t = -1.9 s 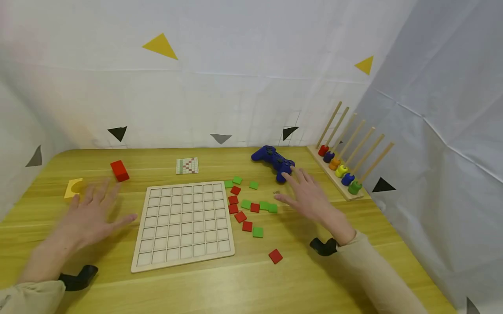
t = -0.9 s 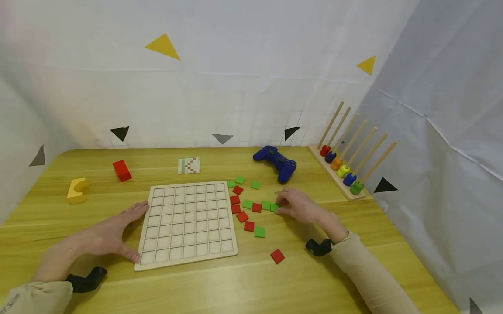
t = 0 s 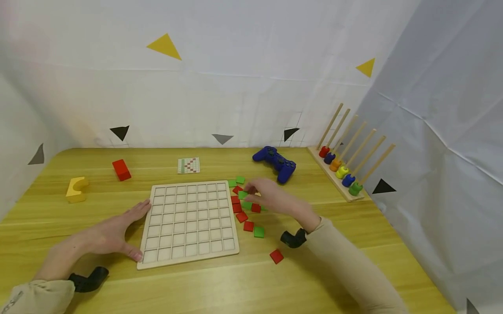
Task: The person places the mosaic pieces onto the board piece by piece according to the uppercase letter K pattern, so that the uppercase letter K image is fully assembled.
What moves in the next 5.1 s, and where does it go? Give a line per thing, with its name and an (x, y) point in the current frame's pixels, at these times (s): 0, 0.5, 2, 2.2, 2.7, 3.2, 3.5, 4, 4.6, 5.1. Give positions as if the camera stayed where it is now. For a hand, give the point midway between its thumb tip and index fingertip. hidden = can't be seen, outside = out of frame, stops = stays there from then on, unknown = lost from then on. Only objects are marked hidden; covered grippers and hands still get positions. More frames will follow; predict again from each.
green square mosaic tile: (243, 194) (200, 188) (169, 190) stops
right hand: (250, 197) (208, 189) (177, 189) (177, 190) (177, 192) (177, 190) (177, 190) (189, 180) (221, 175) (242, 176)

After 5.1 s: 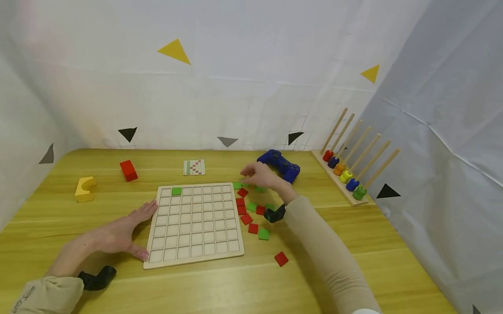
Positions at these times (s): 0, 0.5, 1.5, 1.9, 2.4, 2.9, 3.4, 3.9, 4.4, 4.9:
green square mosaic tile: hidden (245, 182) (245, 182) (245, 182) (245, 183) (244, 182) (231, 181) (215, 186) (199, 190) (188, 195)
right hand: (247, 178) (250, 183) (250, 182) (250, 182) (251, 183) (250, 181) (237, 181) (221, 186) (205, 190) (193, 195)

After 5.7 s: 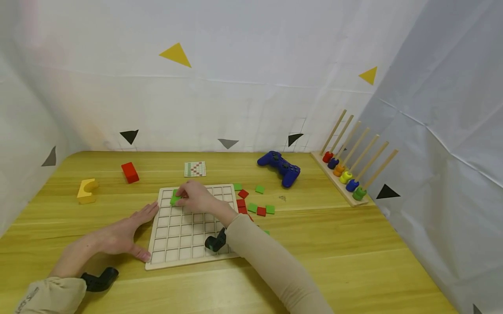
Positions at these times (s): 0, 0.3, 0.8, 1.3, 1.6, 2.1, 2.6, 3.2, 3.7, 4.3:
right hand: (181, 200) (181, 200) (181, 200) (181, 201) (181, 201) (181, 201) (181, 202) (182, 200) (190, 193) (211, 184)

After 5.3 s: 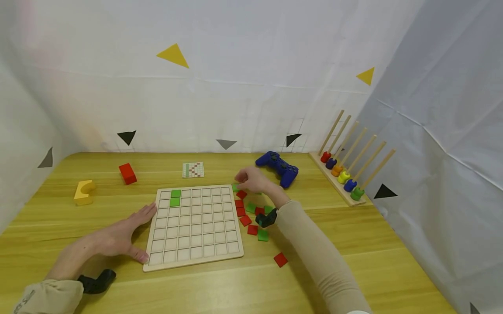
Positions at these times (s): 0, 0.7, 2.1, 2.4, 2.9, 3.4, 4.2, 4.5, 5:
green square mosaic tile: (235, 188) (235, 187) (236, 187) (236, 187) (234, 185) (225, 186) (197, 196) (184, 201) (175, 209)
right hand: (241, 183) (240, 187) (240, 187) (241, 186) (238, 185) (229, 186) (202, 198) (186, 203) (180, 211)

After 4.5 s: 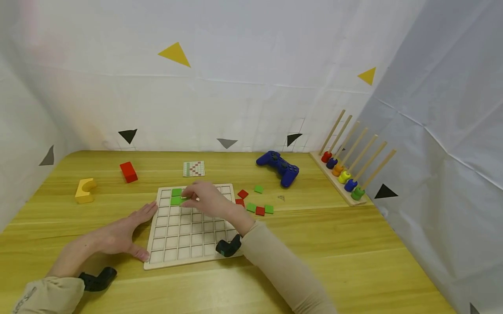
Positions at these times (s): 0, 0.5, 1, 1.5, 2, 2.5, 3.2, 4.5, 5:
green square mosaic tile: (185, 200) (176, 208) stops
right hand: (186, 202) (181, 210) (180, 212) (180, 212) (177, 204) (197, 190) (261, 198) (276, 209) (275, 207)

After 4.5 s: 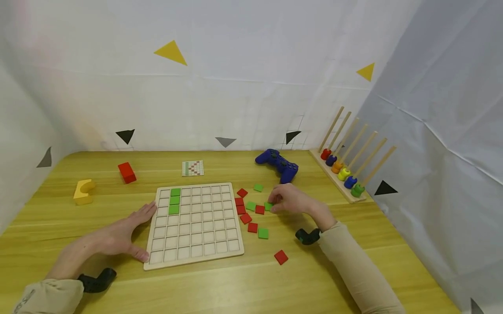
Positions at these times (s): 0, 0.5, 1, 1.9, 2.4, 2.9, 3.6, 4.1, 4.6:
green square mosaic tile: (269, 207) (268, 205) (268, 201) (253, 198) (230, 201) (210, 204) (184, 209) (176, 212) (173, 216)
right hand: (275, 208) (275, 206) (274, 201) (259, 200) (237, 203) (216, 207) (191, 212) (182, 214) (179, 218)

